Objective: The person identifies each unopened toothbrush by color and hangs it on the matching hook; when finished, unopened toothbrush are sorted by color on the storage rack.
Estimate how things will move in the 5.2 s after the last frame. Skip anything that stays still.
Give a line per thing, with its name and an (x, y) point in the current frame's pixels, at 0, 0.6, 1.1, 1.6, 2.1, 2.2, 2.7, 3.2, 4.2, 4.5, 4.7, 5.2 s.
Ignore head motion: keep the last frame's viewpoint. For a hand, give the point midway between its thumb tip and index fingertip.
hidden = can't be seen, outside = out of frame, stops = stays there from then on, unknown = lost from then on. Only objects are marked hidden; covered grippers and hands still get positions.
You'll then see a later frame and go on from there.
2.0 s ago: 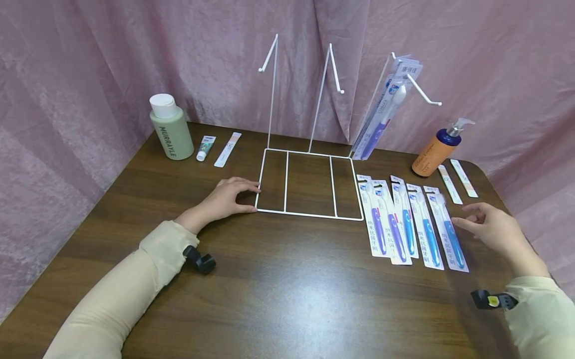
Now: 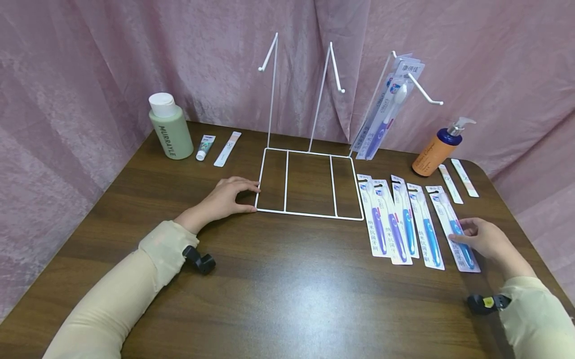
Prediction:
packaged blue toothbrush: (455, 226) (475, 212) (483, 191) (474, 163) (456, 142) (453, 140) (437, 145) (421, 148) (402, 126) (397, 123) (396, 122) (390, 119)
right hand: (452, 230) (471, 218) (480, 199) (472, 177) (453, 162) (450, 162) (436, 164) (420, 166) (399, 142) (393, 138) (390, 138) (385, 140)

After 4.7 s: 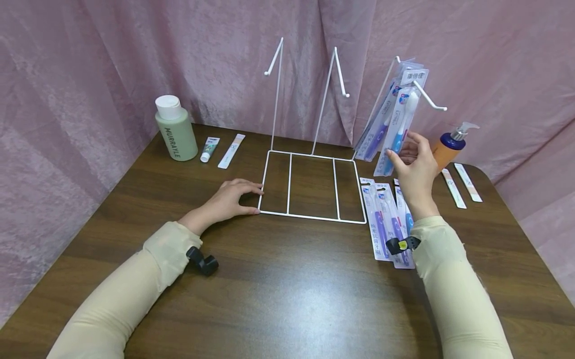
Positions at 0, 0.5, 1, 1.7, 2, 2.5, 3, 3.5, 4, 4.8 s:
right hand: (393, 141) (388, 143) (400, 143) (432, 158) (443, 177) (446, 207) (433, 221) (426, 229) (428, 233) (433, 235)

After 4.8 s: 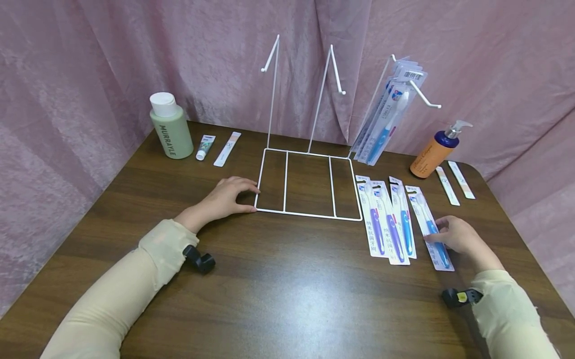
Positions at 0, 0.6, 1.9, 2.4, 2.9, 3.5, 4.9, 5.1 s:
packaged blue toothbrush: (430, 227) (435, 225) (476, 167) (435, 156) (383, 141) (356, 138) (330, 117) (329, 113)
right hand: (428, 232) (432, 227) (467, 185) (431, 179) (383, 166) (359, 161) (327, 137) (325, 131)

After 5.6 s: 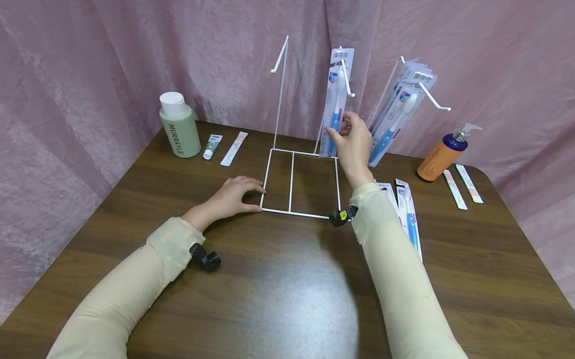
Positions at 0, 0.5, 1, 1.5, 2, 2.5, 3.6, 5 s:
right hand: (331, 122) (329, 122) (334, 123) (345, 136) (361, 155) (384, 173) (406, 207) (407, 208)

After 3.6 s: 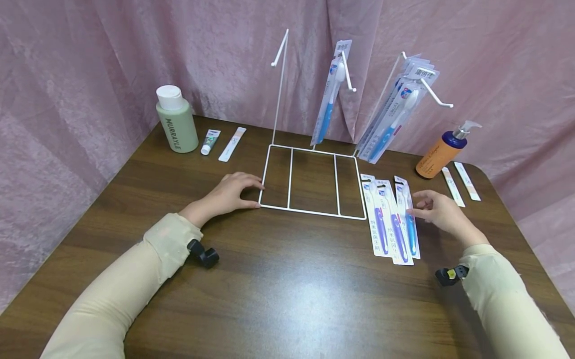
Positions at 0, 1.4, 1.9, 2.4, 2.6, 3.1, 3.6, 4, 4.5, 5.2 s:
packaged blue toothbrush: (408, 216) (413, 215) (414, 217) (424, 214) (430, 209) (449, 193) (479, 169) (465, 155) (410, 140) (363, 135)
right hand: (405, 204) (406, 205) (406, 206) (417, 205) (424, 199) (450, 186) (476, 167) (460, 158) (407, 146) (364, 138)

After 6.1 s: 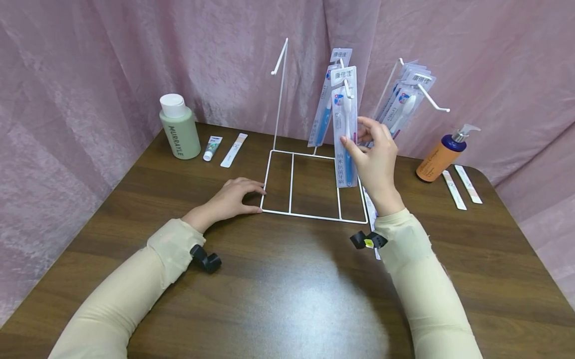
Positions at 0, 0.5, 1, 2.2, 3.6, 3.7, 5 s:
packaged blue toothbrush: (346, 129) (341, 117) (338, 110) (329, 99) stops
right hand: (346, 129) (342, 117) (339, 110) (336, 110) (371, 157) (376, 163) (393, 219)

